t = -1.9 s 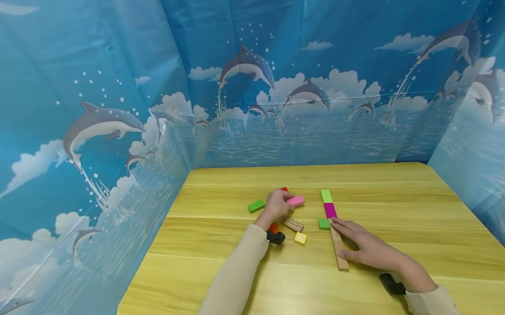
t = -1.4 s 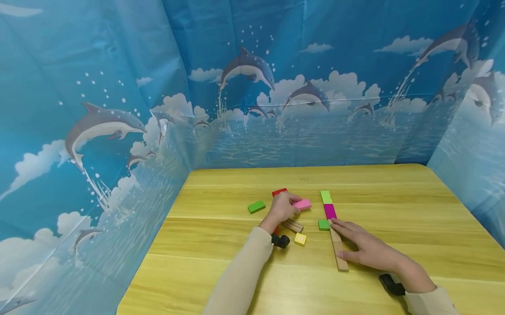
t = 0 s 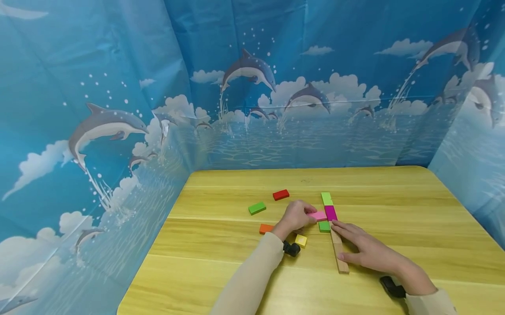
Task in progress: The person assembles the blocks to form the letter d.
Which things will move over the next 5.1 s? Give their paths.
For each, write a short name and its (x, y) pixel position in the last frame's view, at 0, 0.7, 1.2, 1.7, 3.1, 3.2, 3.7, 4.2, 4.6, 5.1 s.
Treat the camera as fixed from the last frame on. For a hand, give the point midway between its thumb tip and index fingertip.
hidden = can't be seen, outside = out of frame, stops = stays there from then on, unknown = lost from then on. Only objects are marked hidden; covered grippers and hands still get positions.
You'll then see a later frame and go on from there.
left hand: (325, 216) (326, 217) (327, 217) (326, 218) (297, 191) (294, 189) (286, 188) (287, 192) stops

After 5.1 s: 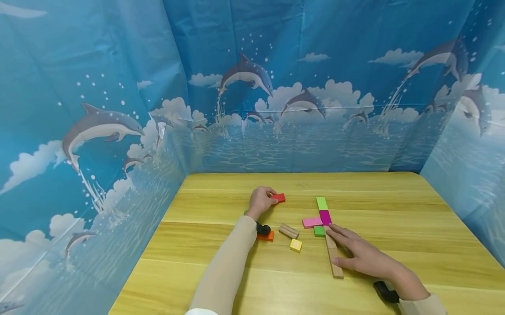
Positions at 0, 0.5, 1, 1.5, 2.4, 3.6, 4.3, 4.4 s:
red rectangular block: (277, 199) (278, 200) (283, 199) (287, 203) (292, 214) (293, 224) (297, 227) (297, 227)
dark-grained wooden block: (289, 231) (289, 231) (289, 231) (289, 231) (289, 231) (292, 235) (297, 240) (297, 240)
left hand: (285, 198) (285, 197) (290, 198) (292, 202) (297, 212) (299, 223) (304, 226) (305, 226)

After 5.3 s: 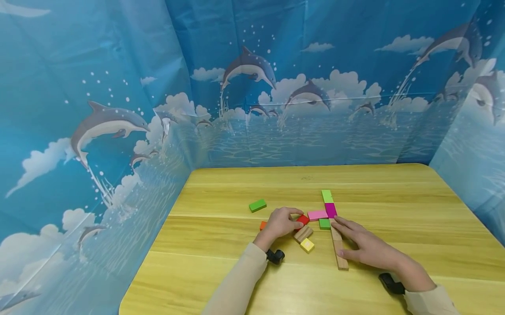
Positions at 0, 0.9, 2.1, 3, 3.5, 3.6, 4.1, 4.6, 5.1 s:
long green block: (257, 206) (257, 206) (257, 206) (259, 204) (260, 204) (259, 205) (261, 207) (268, 211) (273, 218)
left hand: (312, 219) (307, 213) (267, 198) (267, 203) (268, 203) (269, 203) (270, 204) (276, 207) (283, 212)

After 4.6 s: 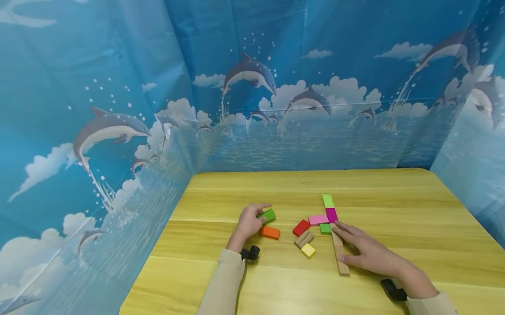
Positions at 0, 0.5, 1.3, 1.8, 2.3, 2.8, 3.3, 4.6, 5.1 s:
long green block: (268, 216) (273, 223) (283, 234) (288, 241) (291, 243) stops
orange rectangular block: (270, 233) (271, 236) (284, 249) (292, 256) (296, 260) stops
left hand: (277, 211) (283, 217) (293, 230) (298, 237) (300, 239) stops

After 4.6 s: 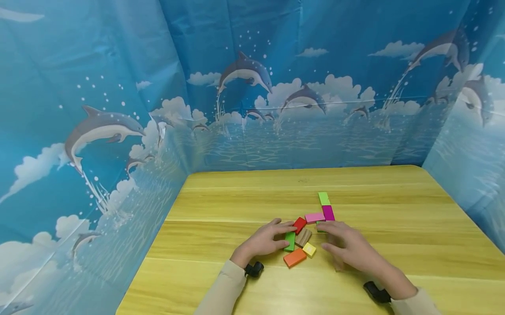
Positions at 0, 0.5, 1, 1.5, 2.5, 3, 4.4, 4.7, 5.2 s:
right hand: (326, 236) (311, 248) (304, 257) (305, 258) (306, 261) (304, 262) (300, 261) (303, 256) (308, 248)

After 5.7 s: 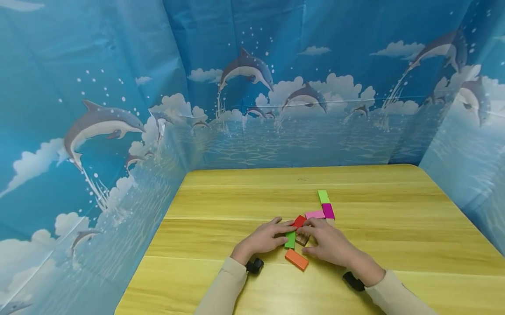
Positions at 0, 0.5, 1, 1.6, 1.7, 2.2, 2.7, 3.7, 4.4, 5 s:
dark-grained wooden block: (302, 237) (303, 239) (304, 240) (304, 240) (304, 239) (305, 234) (309, 238) (314, 264) (317, 273) (316, 273)
right hand: (307, 243) (310, 243) (310, 244) (309, 241) (309, 239) (310, 236) (311, 242) (317, 267) (320, 277) (318, 276)

